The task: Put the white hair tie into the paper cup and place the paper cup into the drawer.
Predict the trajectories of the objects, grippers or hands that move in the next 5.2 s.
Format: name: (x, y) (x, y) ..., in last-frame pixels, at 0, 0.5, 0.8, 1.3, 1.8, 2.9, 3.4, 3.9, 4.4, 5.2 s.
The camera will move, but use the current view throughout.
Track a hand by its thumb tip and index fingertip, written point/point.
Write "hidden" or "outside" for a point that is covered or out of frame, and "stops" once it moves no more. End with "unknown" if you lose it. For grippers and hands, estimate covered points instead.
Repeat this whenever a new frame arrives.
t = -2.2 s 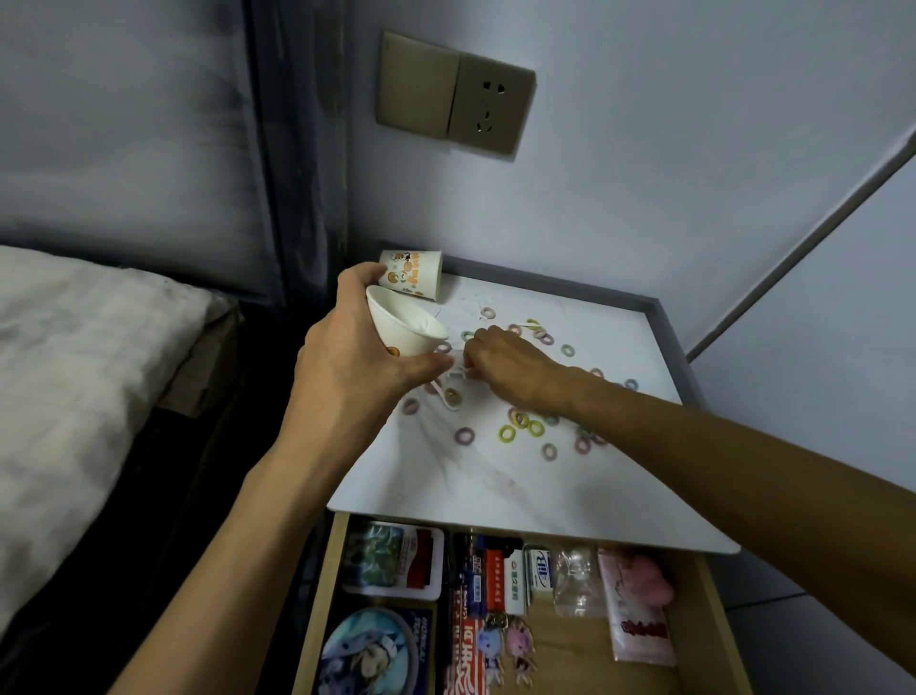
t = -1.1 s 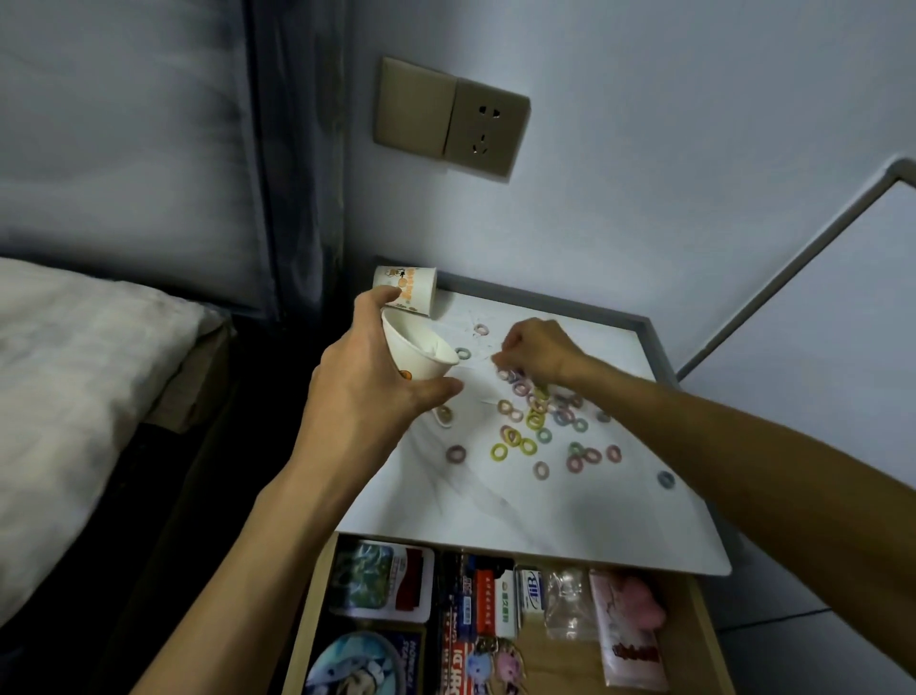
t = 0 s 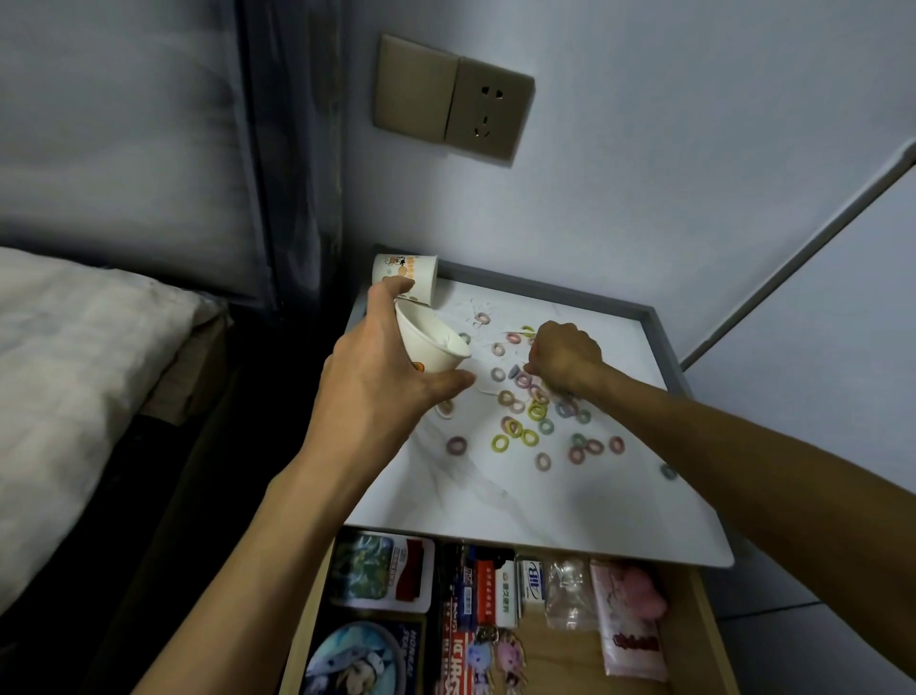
printed paper cup: (429, 340) (428, 339) (429, 337) (430, 335) (439, 338) (425, 330) (430, 331) (422, 328) (404, 321) (417, 331)
white floss picks: (530, 341) (545, 303) (524, 320) (510, 332) (541, 319) hidden (516, 321) (490, 338) (463, 356) (449, 280)
left hand: (476, 376)/(414, 279) (480, 375)/(412, 276) (477, 372)/(413, 278) (475, 372)/(413, 276) (483, 373)/(421, 277) (472, 365)/(407, 268) (476, 366)/(412, 269) (472, 359)/(405, 269) (452, 350)/(385, 261) (467, 359)/(401, 273)
right hand: (532, 364)/(542, 356) (548, 309)/(548, 318) (529, 318)/(531, 323) (522, 334)/(522, 333) (552, 318)/(550, 314) (500, 346)/(500, 342) (521, 330)/(516, 319) (495, 350)/(501, 345) (464, 356)/(471, 347) (463, 279)/(451, 270)

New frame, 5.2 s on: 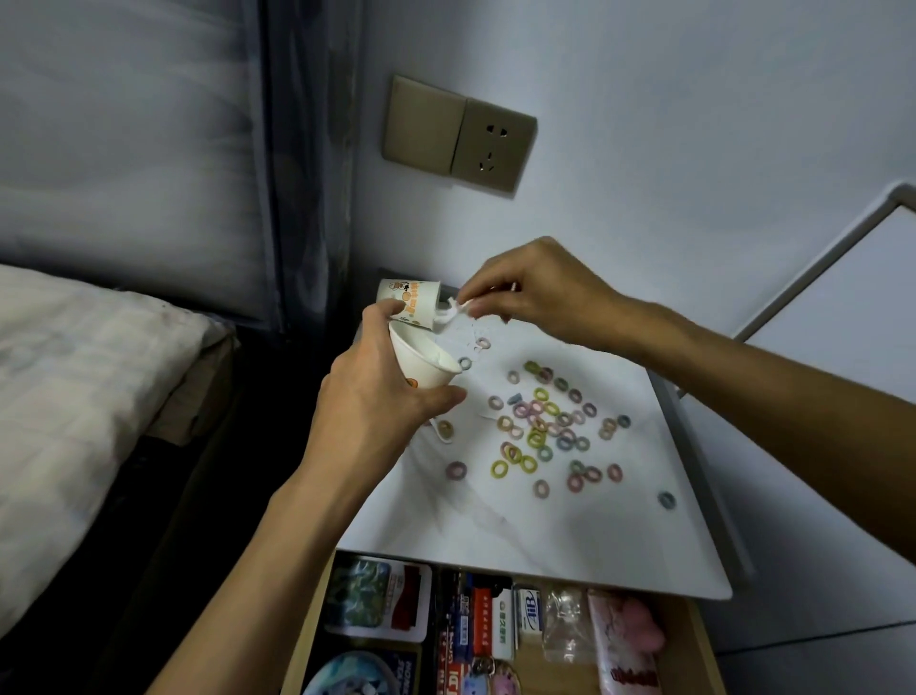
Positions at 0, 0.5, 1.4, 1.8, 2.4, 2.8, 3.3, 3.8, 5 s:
printed paper cup: (422, 358) (431, 354) (421, 349) (407, 344) (421, 353) (426, 354) (428, 351) (431, 354) (419, 351)
white floss picks: hidden hidden (503, 339) (480, 337) (478, 354) (516, 355) (497, 353) (500, 372) hidden
left hand: (471, 387)/(408, 301) (481, 387)/(418, 297) (468, 378)/(405, 290) (451, 372)/(392, 285) (464, 384)/(405, 296) (472, 383)/(411, 298) (472, 380)/(412, 295) (476, 383)/(414, 295) (465, 382)/(404, 292)
right hand: (467, 308)/(455, 299) (493, 383)/(491, 381) (501, 341)/(496, 334) (467, 322)/(485, 324) (476, 356)/(490, 357) (499, 344)/(505, 347) (492, 358)/(494, 347) (500, 380)/(500, 368) (485, 338)/(483, 330)

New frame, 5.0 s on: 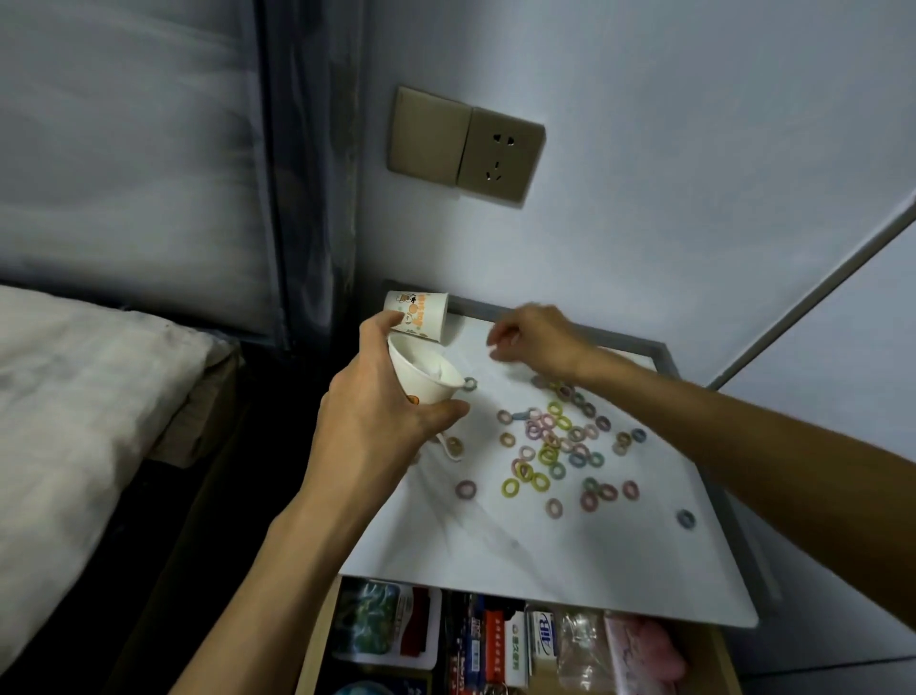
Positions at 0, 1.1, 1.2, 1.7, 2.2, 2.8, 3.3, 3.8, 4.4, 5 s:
printed paper cup: (424, 371) (404, 362) (404, 363) (415, 364) (407, 364) (415, 367) (414, 362) (357, 345) stops
white floss pick: hidden hidden hidden (468, 381) (485, 389) (462, 320) hidden hidden hidden hidden
left hand: (472, 403)/(408, 311) (453, 388)/(386, 300) (454, 389)/(387, 300) (461, 392)/(396, 303) (457, 393)/(389, 303) (461, 398)/(399, 307) (461, 392)/(394, 300) (412, 373)/(333, 286) (403, 368)/(321, 286) (408, 368)/(324, 287)
right hand: (492, 351)/(491, 343) (478, 360)/(487, 356) (480, 367)/(488, 365) (463, 385)/(477, 382) (512, 393)/(503, 385) (475, 321)/(458, 314) (475, 322)/(462, 318) (446, 372)/(431, 359) (441, 402)/(441, 407) (451, 415)/(450, 405)

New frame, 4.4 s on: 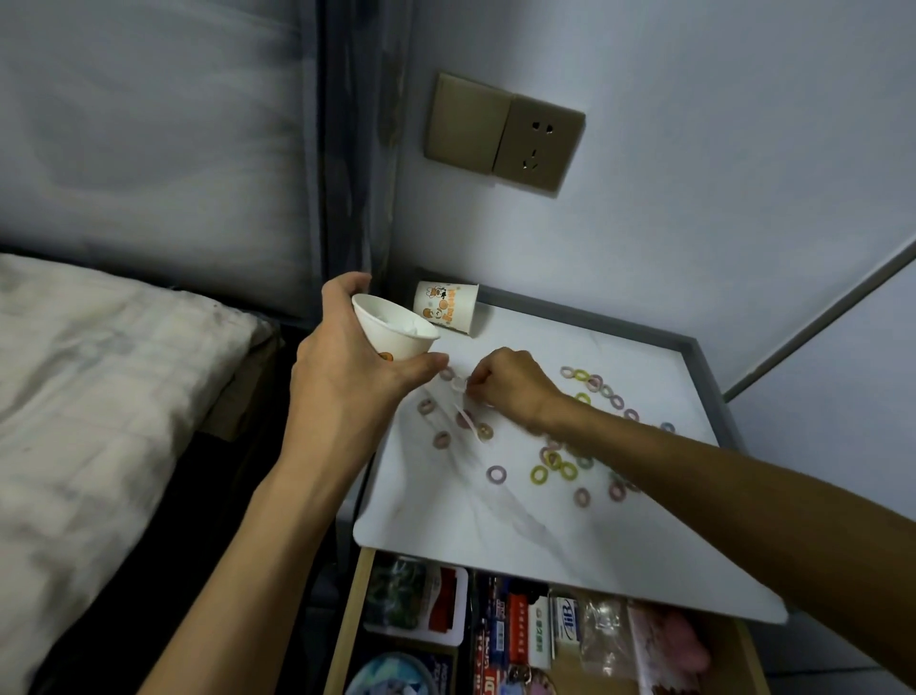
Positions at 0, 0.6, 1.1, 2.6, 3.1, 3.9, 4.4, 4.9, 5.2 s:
printed paper cup: (394, 328) (399, 329) (397, 328) (425, 338) (428, 339) (446, 352) (475, 364) (582, 482) (661, 669)
white floss picks: (469, 420) hidden hidden (523, 387) (523, 405) (483, 313) (492, 355) hidden hidden
left hand: (447, 352)/(369, 270) (452, 352)/(372, 271) (452, 352)/(372, 270) (479, 367)/(403, 280) (481, 368)/(405, 282) (496, 385)/(436, 293) (523, 408)/(464, 297) (648, 597)/(600, 455) (670, 658)/(642, 631)
right hand: (472, 389)/(472, 395) (482, 403)/(482, 393) (476, 413)/(477, 407) (506, 379)/(523, 398) (509, 381)/(512, 401) (478, 314)/(485, 333) (490, 356)/(475, 338) (609, 480)/(612, 508) (691, 645)/outside

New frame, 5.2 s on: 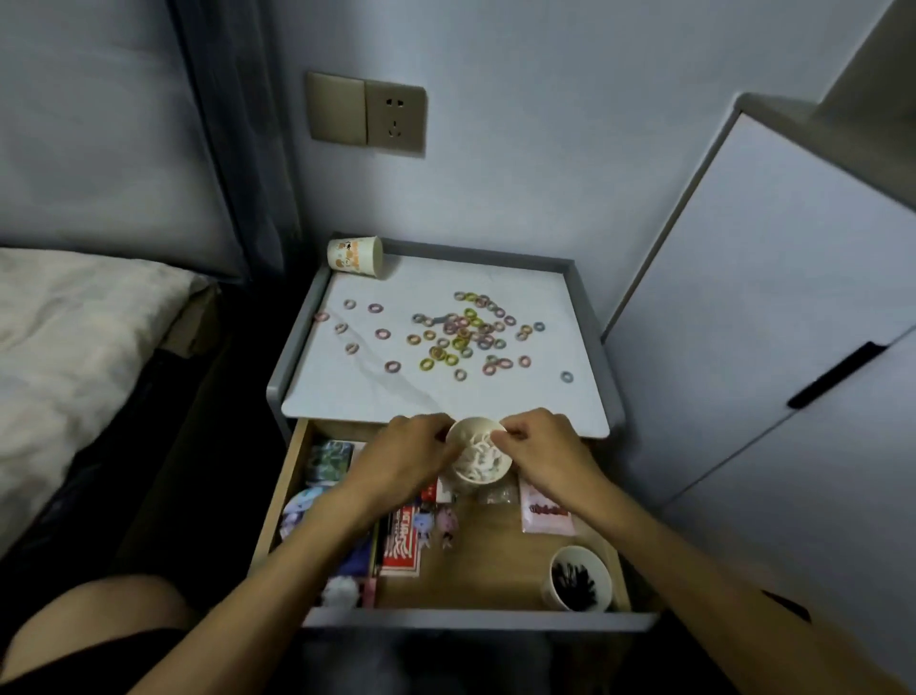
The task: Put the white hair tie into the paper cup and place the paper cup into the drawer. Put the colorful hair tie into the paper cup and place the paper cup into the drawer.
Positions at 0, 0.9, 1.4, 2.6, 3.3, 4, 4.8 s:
printed paper cup: (478, 451) (514, 580) (522, 575) stops
printed paper cup: (355, 257) (355, 257) (355, 257) (372, 283) (445, 364) (436, 372) (446, 371)
left hand: (468, 432)/(464, 430) (497, 562)/(507, 563) (465, 458)/(461, 442) (365, 327)/(330, 274) (459, 380)/(431, 317) (451, 387)/(427, 323) (470, 396)/(439, 318)
right hand: (494, 432)/(519, 459) (546, 477)/(541, 472) (511, 479)/(502, 470) (385, 272)/(373, 270) (519, 360)/(535, 355) (510, 355)/(509, 350) (454, 363)/(448, 358)

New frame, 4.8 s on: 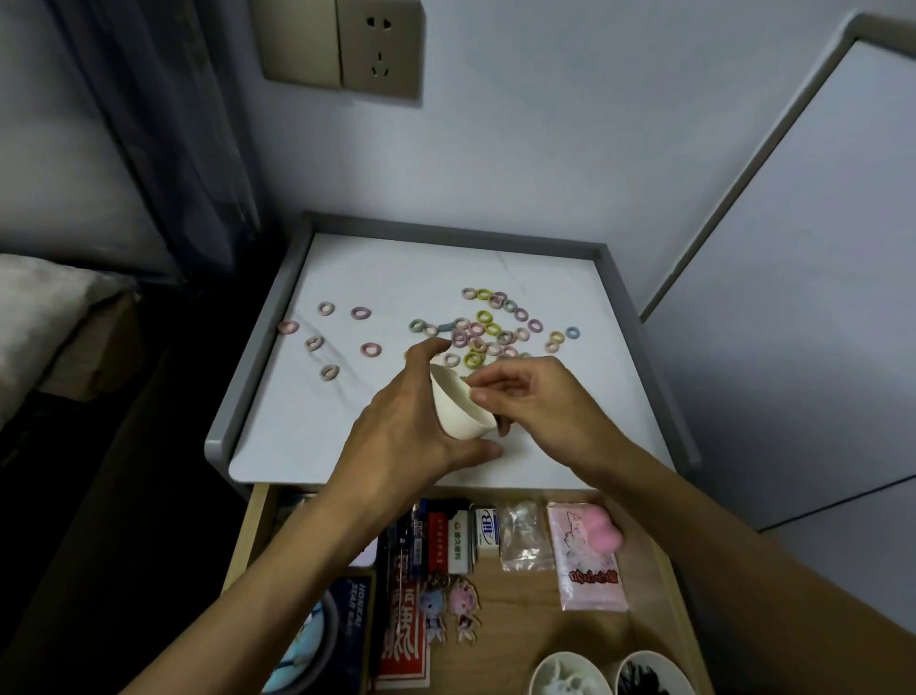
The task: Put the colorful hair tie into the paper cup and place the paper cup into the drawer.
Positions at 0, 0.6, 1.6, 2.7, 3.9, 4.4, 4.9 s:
printed paper cup: (459, 403) (443, 398) (436, 399) (440, 397) (424, 377) (410, 365) (386, 350)
bunch of colorful hair ties: (561, 338) (554, 344) (522, 339) (451, 370) hidden hidden hidden
left hand: (501, 450)/(452, 334) (483, 441)/(436, 335) (479, 439)/(429, 336) (480, 435)/(432, 333) (469, 410)/(416, 311) (463, 397)/(404, 297) (443, 383)/(376, 285)
right hand: (474, 396)/(464, 387) (543, 348)/(544, 341) (518, 344)/(511, 331) (457, 381)/(436, 372) (512, 342)/(504, 340) (415, 358)/(388, 351) (486, 302)/(501, 286)

